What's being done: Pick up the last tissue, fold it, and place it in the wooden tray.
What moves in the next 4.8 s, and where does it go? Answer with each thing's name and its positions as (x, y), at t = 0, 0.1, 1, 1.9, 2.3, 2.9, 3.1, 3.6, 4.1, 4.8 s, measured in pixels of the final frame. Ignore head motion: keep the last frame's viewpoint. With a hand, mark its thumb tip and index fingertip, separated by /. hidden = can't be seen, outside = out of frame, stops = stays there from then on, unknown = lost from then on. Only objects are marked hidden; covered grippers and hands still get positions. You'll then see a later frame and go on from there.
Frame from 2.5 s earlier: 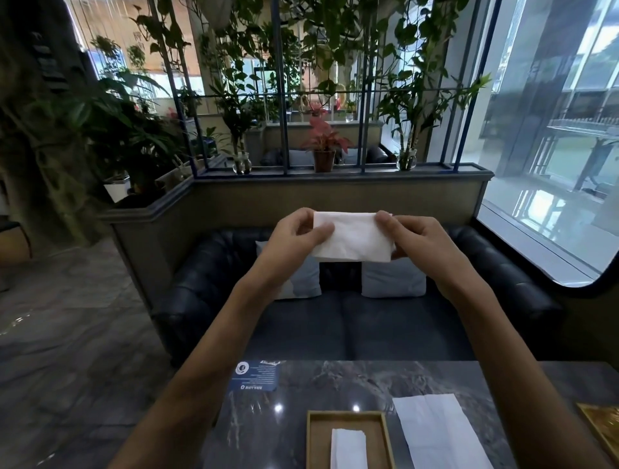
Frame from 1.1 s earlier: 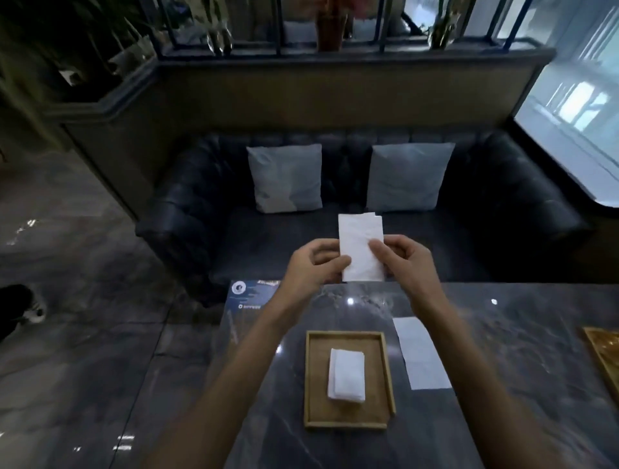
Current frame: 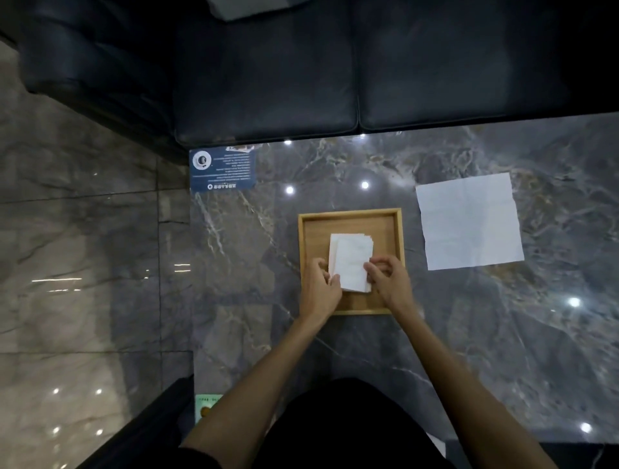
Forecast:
white paper tissue: (469, 221) (469, 221) (469, 228) (85, 327) hidden hidden hidden hidden hidden hidden
left hand: (337, 274)/(329, 265) (335, 270)/(327, 266) (441, 242)/(426, 238) unknown
right hand: (366, 263)/(371, 261) (374, 259)/(375, 259) (513, 245)/(515, 247) (207, 261)/(204, 243) unknown

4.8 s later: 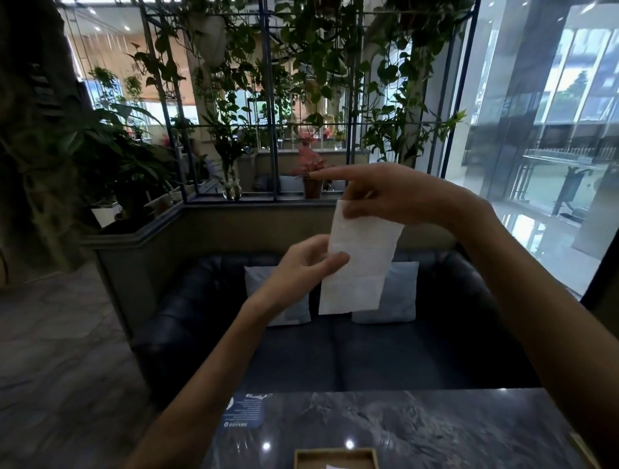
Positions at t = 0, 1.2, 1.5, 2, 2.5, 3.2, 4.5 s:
white paper tissue: (358, 257) (363, 266) (370, 252) (378, 257) (368, 263) (341, 263) (342, 275)
left hand: (345, 253)/(349, 241) (317, 231)/(341, 240) (333, 255)/(334, 245) (325, 237)/(358, 248) (349, 252)/(352, 244) (328, 256)/(327, 239) (325, 264)/(328, 255)
right hand: (347, 212)/(312, 174) (387, 221)/(376, 210) (391, 215)/(373, 211) (394, 242)/(374, 229) (387, 234)/(382, 221) (361, 254)/(356, 239) (366, 260)/(366, 236)

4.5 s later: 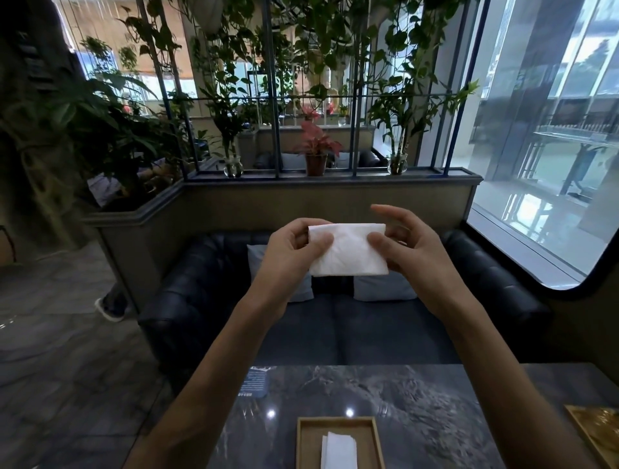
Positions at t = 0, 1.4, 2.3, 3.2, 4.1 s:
white paper tissue: (347, 250) (338, 352) (340, 468) stops
left hand: (330, 238)/(332, 228) (325, 353)/(324, 355) (328, 458)/(325, 461) (314, 457)/(318, 464) outside
right hand: (372, 234)/(372, 210) (351, 351)/(350, 351) (351, 464)/(354, 465) (365, 450)/(365, 457) outside

